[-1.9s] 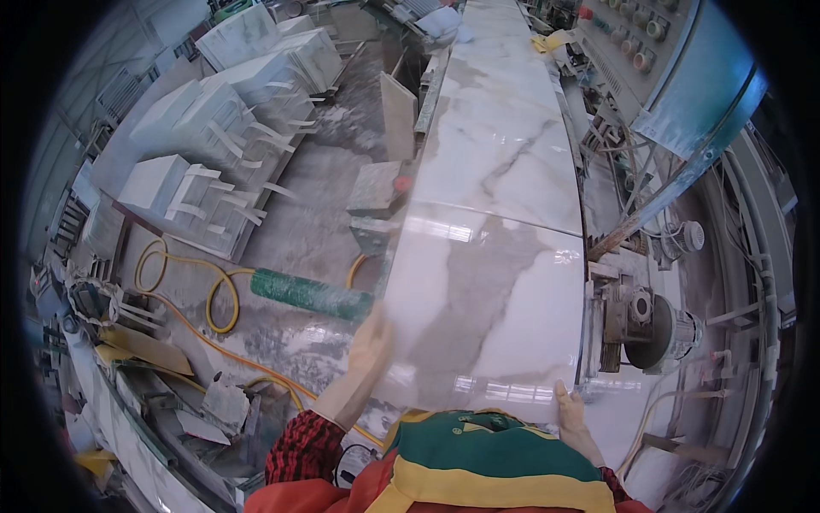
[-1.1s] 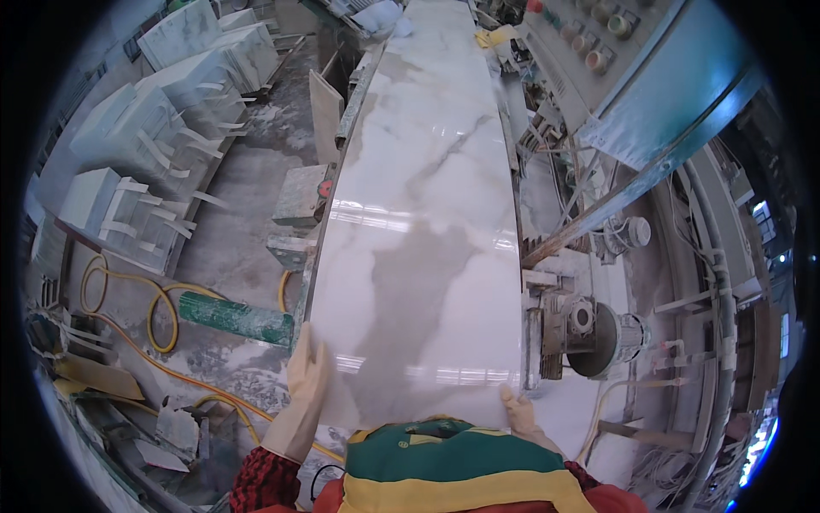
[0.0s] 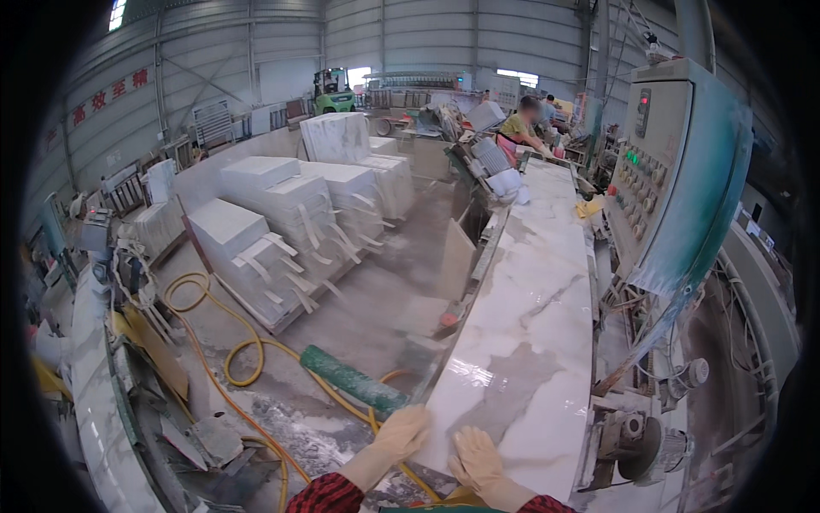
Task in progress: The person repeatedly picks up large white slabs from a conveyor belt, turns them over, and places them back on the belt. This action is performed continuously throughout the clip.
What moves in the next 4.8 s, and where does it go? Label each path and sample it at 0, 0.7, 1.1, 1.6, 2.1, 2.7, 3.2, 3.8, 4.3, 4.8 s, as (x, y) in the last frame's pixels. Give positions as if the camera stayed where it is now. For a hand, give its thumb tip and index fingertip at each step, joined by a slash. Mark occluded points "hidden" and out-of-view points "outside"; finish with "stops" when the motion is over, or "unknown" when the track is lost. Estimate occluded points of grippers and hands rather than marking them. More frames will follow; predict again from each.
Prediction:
white marble slab with a large gray-brown patch: (510, 405) (485, 419) (487, 427) stops
left hand: (427, 432)/(429, 414) outside outside outside outside unknown
right hand: (452, 458)/(459, 435) (482, 464)/(477, 453) (590, 501)/(592, 498) outside outside outside outside outside outside outside

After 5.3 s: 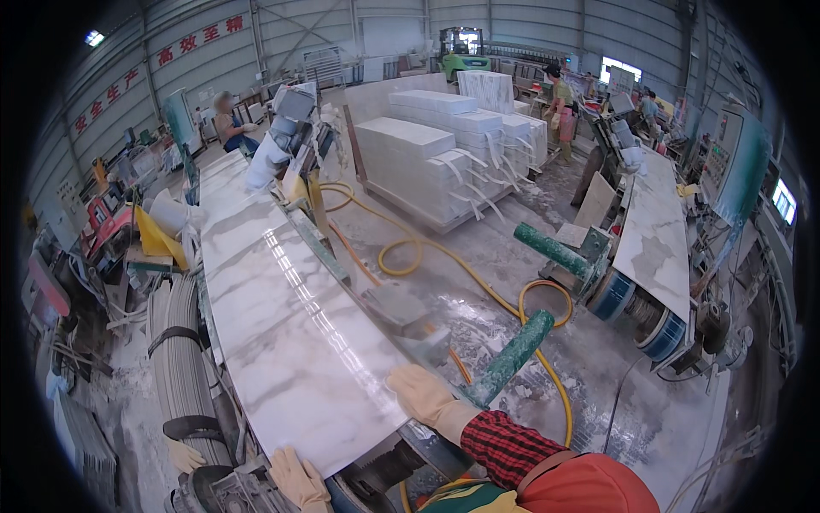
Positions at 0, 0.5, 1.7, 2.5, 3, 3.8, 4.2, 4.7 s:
white marble slab with soft gray mottling: (320, 399) (323, 402) (329, 407) (331, 414) (329, 407) (343, 416) stops
right hand: (401, 391)/(393, 383) (406, 392)/(397, 387) (412, 400)/(402, 392) (415, 406)/(406, 398) (402, 412)/(395, 390) (370, 365)/(363, 343) (350, 336)/(345, 317) (371, 364)/(367, 344)

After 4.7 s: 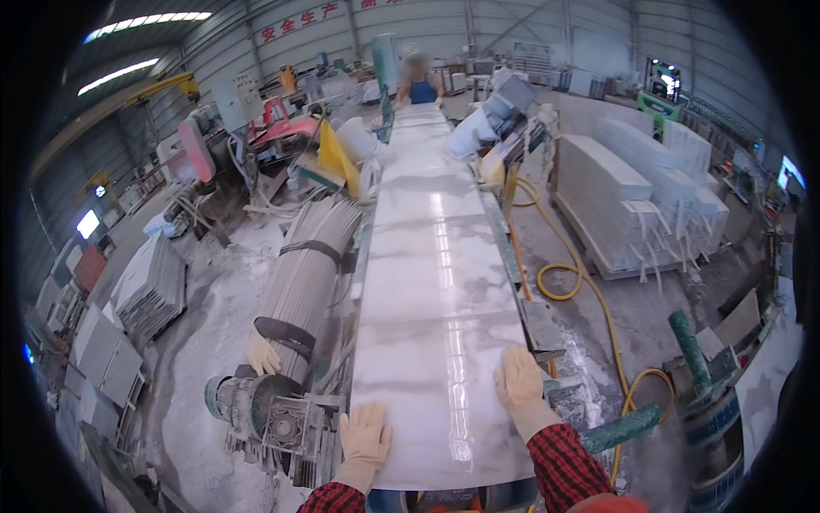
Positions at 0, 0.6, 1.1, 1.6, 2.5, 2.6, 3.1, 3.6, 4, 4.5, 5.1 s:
white marble slab with soft gray mottling: (441, 403) (448, 404) (445, 415) (441, 412) (445, 421) (446, 422) (447, 426) (448, 435) (447, 437) stops
left hand: (389, 431)/(383, 410) (396, 429)/(390, 408) (390, 455)/(383, 434) (391, 455)/(389, 433) (396, 407)/(395, 386) (397, 407)/(396, 386) (398, 412)/(396, 393) (398, 416)/(396, 397) (397, 417)/(395, 397) (399, 423)/(397, 404) (398, 426)/(396, 406)
right hand: (499, 373)/(507, 353) (517, 440)/(531, 418) (515, 454)/(526, 436) (516, 458)/(528, 438) (518, 487)/(530, 470) (519, 488)/(530, 472) (520, 494)/(531, 477) (521, 497)/(533, 480) (521, 499)/(532, 482) (521, 503)/(533, 485) (522, 508)/(535, 489)

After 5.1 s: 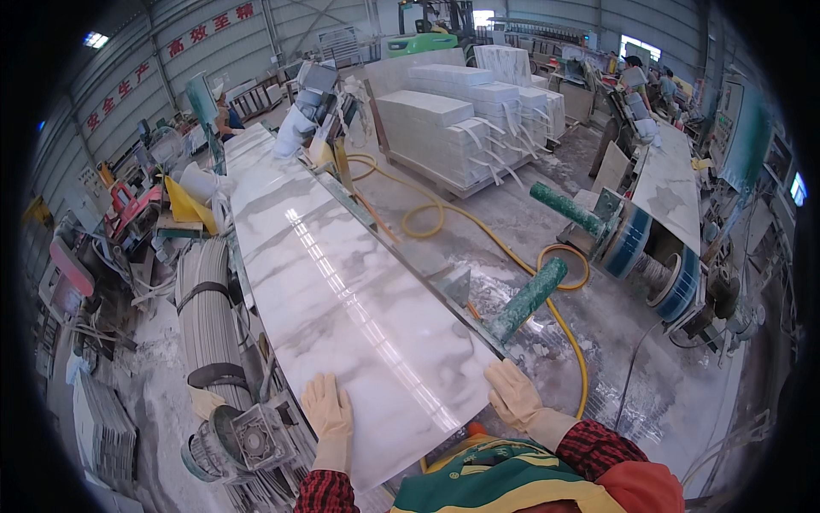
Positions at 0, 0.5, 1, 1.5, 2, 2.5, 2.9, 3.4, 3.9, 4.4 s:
white marble slab with soft gray mottling: (388, 378) (389, 380) (396, 386) (390, 367) (392, 376) (405, 352) (520, 289) (620, 294) (636, 290) (646, 269)
left hand: (343, 393)/(329, 377) (345, 397)/(332, 380) (347, 402)/(334, 385) (325, 344)/(310, 318) (311, 311)/(303, 323) (307, 319)/(293, 328) (413, 289)/(405, 306) (556, 270)/(547, 285) (600, 248)/(589, 264) (608, 238)/(595, 247)
right hand: (493, 395)/(490, 372) (495, 398)/(492, 376) (435, 430)/(418, 410) (441, 439)/(423, 420) (477, 418)/(476, 409) (453, 416)/(445, 406) (580, 329)/(576, 324) (669, 299)/(668, 305) (673, 311)/(673, 323) (676, 329)/(669, 344)

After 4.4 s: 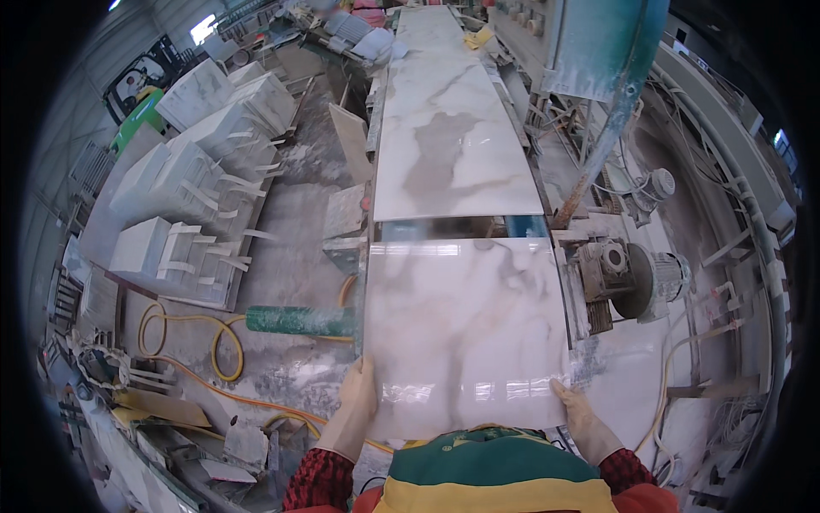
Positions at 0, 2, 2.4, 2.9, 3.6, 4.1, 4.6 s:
white marble slab with soft gray mottling: (464, 330) (466, 268) (467, 257) (464, 270) (466, 285) (471, 285) (470, 279)
left hand: (370, 355)/(367, 359) (416, 310)/(399, 274) (436, 296)/(428, 264) (430, 313)/(416, 285) (402, 375)/(387, 357) (403, 369)/(389, 348) (405, 368)/(389, 346)
right hand: (554, 382)/(552, 385) (552, 334)/(565, 313) (501, 290)/(515, 258) (498, 254)/(511, 222) (445, 346)/(437, 315) (454, 362)/(442, 344) (475, 353)/(462, 340)

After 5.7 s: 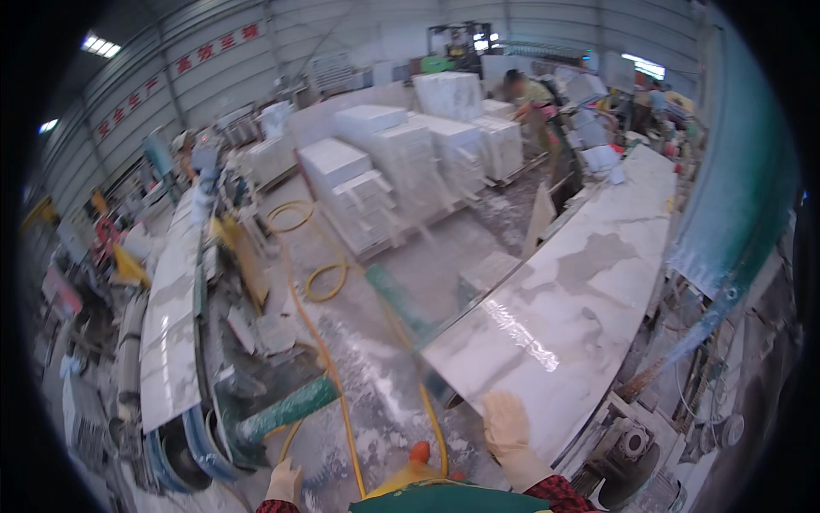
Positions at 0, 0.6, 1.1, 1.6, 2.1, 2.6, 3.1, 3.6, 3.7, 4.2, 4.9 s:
white marble slab with soft gray mottling: (528, 354) (507, 363) (485, 353) stops
left hand: (299, 465)/(293, 460) outside outside outside (186, 489)/(163, 479) (175, 427)/(163, 409) (173, 426)/(164, 411) (174, 427)/(165, 412) (173, 429)/(164, 413) stops
right hand: (488, 414)/(488, 398) (505, 406)/(503, 388) (441, 391)/(446, 380) (215, 429)/(206, 409) (199, 404)/(197, 384) (199, 402)/(195, 384) (204, 400)/(203, 380) (205, 402)/(205, 384) (199, 401)/(200, 384) (193, 403)/(193, 389) (194, 406)/(196, 393)

